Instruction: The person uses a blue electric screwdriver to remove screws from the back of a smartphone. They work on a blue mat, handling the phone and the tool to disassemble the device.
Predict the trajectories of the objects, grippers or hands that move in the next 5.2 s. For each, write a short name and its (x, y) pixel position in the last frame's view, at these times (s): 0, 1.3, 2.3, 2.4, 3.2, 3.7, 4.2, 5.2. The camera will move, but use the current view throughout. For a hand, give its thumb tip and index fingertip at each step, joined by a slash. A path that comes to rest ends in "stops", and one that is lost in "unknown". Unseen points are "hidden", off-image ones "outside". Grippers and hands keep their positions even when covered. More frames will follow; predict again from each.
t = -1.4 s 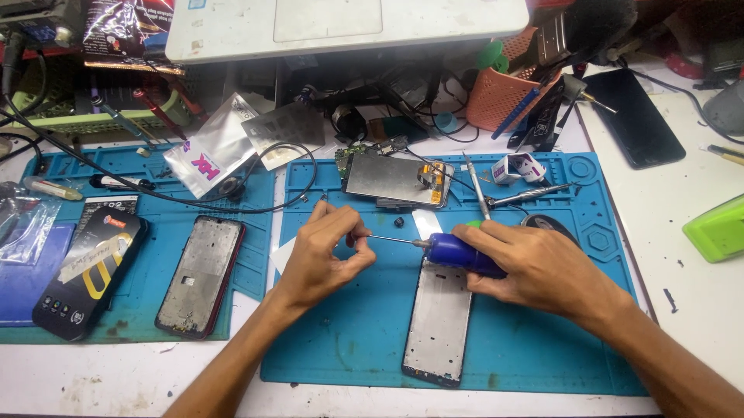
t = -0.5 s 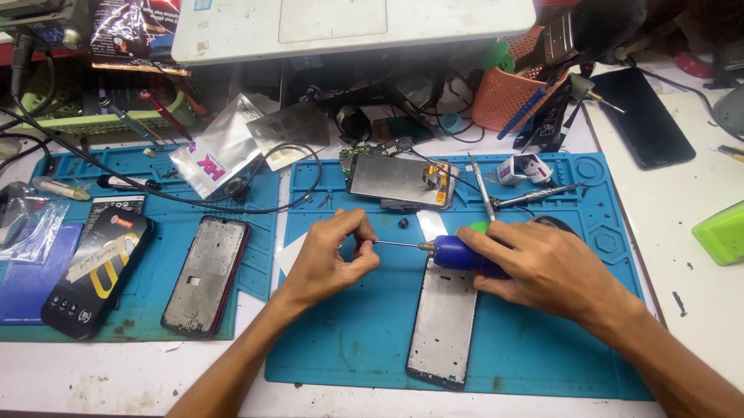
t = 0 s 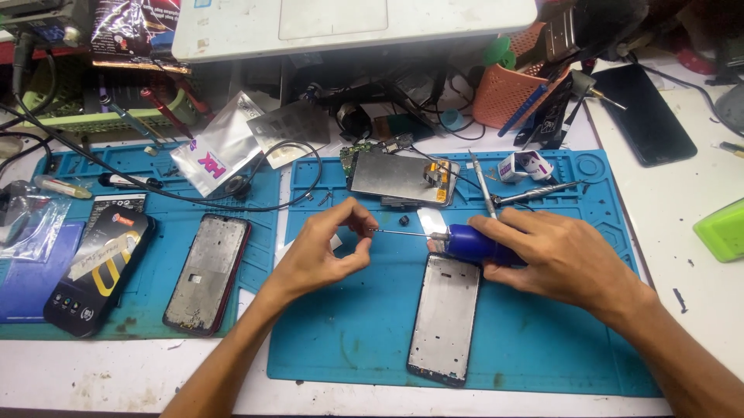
blue electric screwdriver: (472, 244) (486, 248) (508, 242) (509, 247) (512, 276) stops
left hand: (371, 245)/(375, 233) (382, 249)/(376, 249) (407, 257)/(402, 235) (409, 260)/(405, 242) (411, 277)/(413, 275) (413, 278)/(407, 275) (411, 279)/(415, 275) (409, 271)/(412, 267)
right hand: (486, 274)/(473, 222) (509, 284)/(485, 221) (521, 276)/(506, 217) (516, 281)/(498, 224) (519, 307)/(495, 263) (519, 305)/(495, 265) (525, 305)/(497, 270) (529, 294)/(504, 260)

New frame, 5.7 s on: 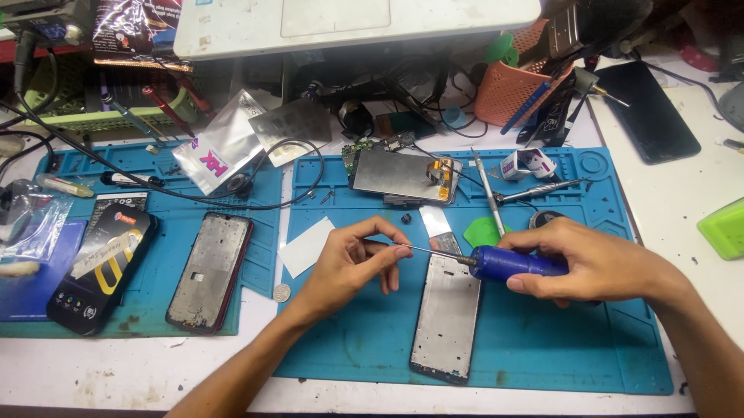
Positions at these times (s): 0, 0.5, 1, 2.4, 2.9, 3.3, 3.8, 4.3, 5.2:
blue electric screwdriver: (507, 265) (510, 260) (488, 265) (492, 261) (491, 266) (493, 266) (494, 264) (515, 248) (502, 249)
left hand: (408, 253)/(408, 250) (382, 229)/(400, 229) (387, 245)/(388, 242) (398, 266)/(390, 246) (398, 265)/(387, 251) (394, 257)/(381, 259) (384, 256)/(380, 256) (392, 238)/(386, 232) (398, 243)/(404, 238)
right hand: (516, 288)/(493, 251) (522, 279)/(498, 241) (492, 289)/(476, 246) (490, 290)/(474, 256) (492, 297)/(476, 253) (490, 295)/(477, 263) (501, 295)/(482, 256) (520, 281)/(499, 239) (502, 283)/(492, 226)

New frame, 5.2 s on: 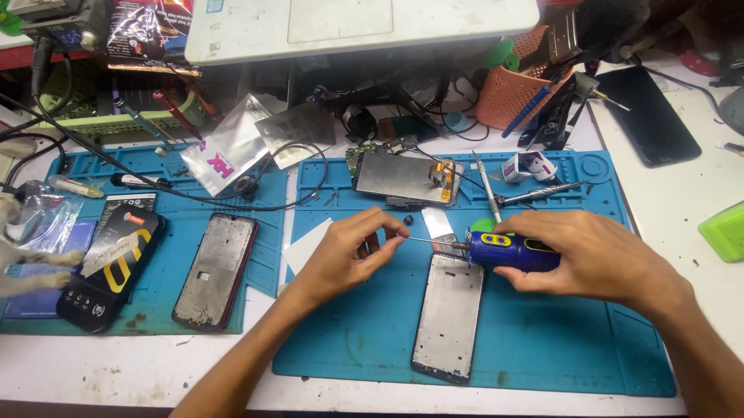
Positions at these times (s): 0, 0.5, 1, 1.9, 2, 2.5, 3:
blue electric screwdriver: (503, 251) (480, 254) (478, 256) (485, 251) (499, 255) (487, 250) (471, 246)
left hand: (401, 244)/(406, 239) (376, 245)/(375, 242) (368, 235)/(364, 237) (369, 213)/(364, 222) (296, 180)/(292, 188) (386, 241)/(384, 233) (368, 236)/(362, 238)
right hand: (504, 285)/(494, 229) (486, 289)/(477, 231) (486, 294)/(476, 236) (485, 288)/(478, 236) (499, 293)/(493, 230) (492, 285)/(485, 228) (489, 278)/(476, 234)

